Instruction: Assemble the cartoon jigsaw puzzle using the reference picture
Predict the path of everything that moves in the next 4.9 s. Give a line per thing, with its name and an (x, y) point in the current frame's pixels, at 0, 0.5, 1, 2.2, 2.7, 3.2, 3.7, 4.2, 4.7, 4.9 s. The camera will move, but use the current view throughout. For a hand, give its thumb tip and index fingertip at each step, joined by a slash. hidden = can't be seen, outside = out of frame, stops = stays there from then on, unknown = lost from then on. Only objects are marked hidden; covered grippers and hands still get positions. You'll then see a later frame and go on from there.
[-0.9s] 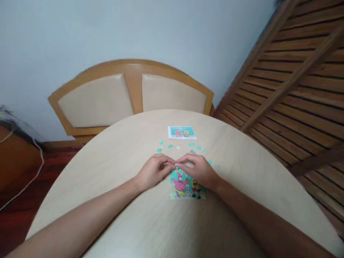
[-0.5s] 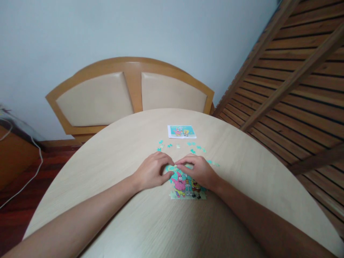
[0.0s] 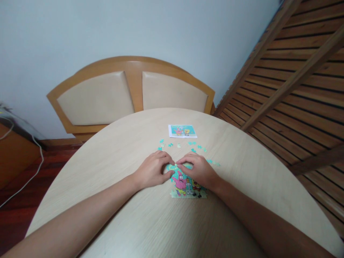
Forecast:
turquoise puzzle piece: (204, 150) (204, 150) (204, 150) (203, 151) (192, 157) (190, 158) (190, 158) (194, 152) hidden hidden
left hand: (173, 172)/(175, 166) (173, 172)/(175, 166) (174, 177)/(177, 174) (176, 173)/(177, 166) stops
right hand: (179, 165)/(177, 166) (179, 168)/(177, 167) (213, 140)/(212, 140) (200, 154)/(201, 151) (191, 158)/(191, 159) (191, 159)/(190, 159) (191, 159)/(190, 160) (195, 153)/(193, 154) (197, 150)/(193, 144) (197, 151)/(195, 147)

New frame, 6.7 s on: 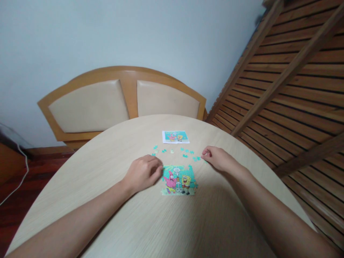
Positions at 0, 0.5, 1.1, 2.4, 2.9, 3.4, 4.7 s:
turquoise puzzle piece: hidden hidden hidden (191, 158) (191, 159) (191, 162) (186, 165)
left hand: (161, 167)/(161, 168) (152, 158)/(155, 156) (153, 159)/(156, 156) (169, 194)/(179, 181) (167, 196)/(179, 183) stops
right hand: (202, 157)/(203, 157) (196, 151)/(195, 149) (192, 155)/(190, 150) (193, 154)/(188, 155) (192, 160)/(191, 157) (192, 164)/(192, 161) (187, 166)/(186, 167)

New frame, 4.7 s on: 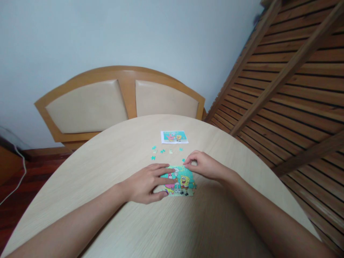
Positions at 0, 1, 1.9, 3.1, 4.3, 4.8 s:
left hand: (165, 196)/(177, 183) (164, 196)/(176, 183) (164, 196)/(176, 184) (164, 196)/(176, 184) (169, 202)/(180, 181) (171, 208)/(181, 182)

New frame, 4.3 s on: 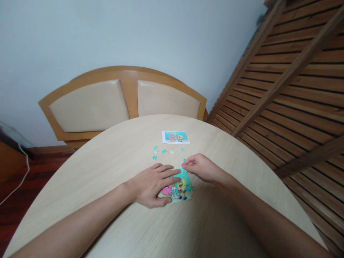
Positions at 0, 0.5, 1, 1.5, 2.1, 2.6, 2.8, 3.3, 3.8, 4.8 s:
turquoise puzzle piece: (183, 168) (183, 168) (184, 170) (181, 168) (172, 168) (180, 165) (193, 155) hidden hidden hidden
left hand: (170, 202)/(181, 182) (173, 208)/(182, 182) (172, 207)/(182, 183) (172, 204)/(183, 183) (170, 169)/(170, 172) (172, 172)/(172, 175) (172, 173)/(173, 176) (173, 173)/(173, 176) (169, 168)/(171, 171) (172, 194)/(178, 181)
right hand: (184, 169)/(182, 170) (182, 169)/(183, 170) (182, 169)/(183, 169) (182, 169)/(182, 166) (171, 173)/(173, 168) (179, 165)/(179, 161) (192, 153)/(192, 152) (188, 153)/(187, 153) (174, 166)/(171, 166) (181, 169)/(181, 171)

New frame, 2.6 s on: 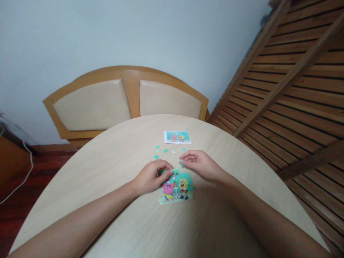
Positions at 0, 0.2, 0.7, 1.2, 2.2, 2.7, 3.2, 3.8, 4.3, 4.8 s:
turquoise puzzle piece: (182, 164) (195, 155) hidden hidden hidden hidden hidden hidden hidden hidden
turquoise puzzle piece: (184, 150) (184, 150) (184, 150) (184, 150) (184, 150) (184, 150) (184, 150) (182, 154) (183, 163) (185, 165)
left hand: (173, 172)/(173, 174) (174, 172)/(174, 175) (174, 172)/(175, 175) (171, 168)/(172, 170) (173, 193)/(180, 180) (172, 189)/(178, 178) (170, 188)/(178, 177) (169, 187)/(178, 178) stops
right hand: (180, 164)/(181, 161) (194, 153)/(193, 151) (190, 153)/(188, 152) (176, 165)/(173, 166) (182, 168)/(182, 171) (202, 148)/(201, 147) (197, 151)/(195, 147) (186, 162)/(178, 155) (187, 165)/(181, 161) (188, 166)/(185, 163)

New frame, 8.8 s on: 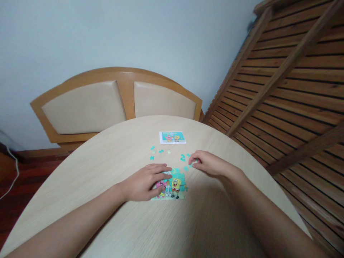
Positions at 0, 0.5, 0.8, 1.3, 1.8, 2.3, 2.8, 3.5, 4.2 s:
left hand: (163, 189)/(173, 179) (163, 188)/(173, 179) (163, 189)/(173, 179) (164, 186)/(171, 178) (154, 163)/(157, 161) (151, 161)/(152, 157) (151, 161)/(151, 160) (152, 161)/(152, 160) (153, 162)/(154, 161)
right hand: (195, 165)/(190, 165) (191, 168)/(192, 166) (193, 168)/(194, 166) (181, 161)/(179, 153) (184, 158)/(178, 153) (187, 155)/(182, 152) (200, 148)/(196, 147) (200, 154)/(198, 154) (199, 158)/(199, 159)

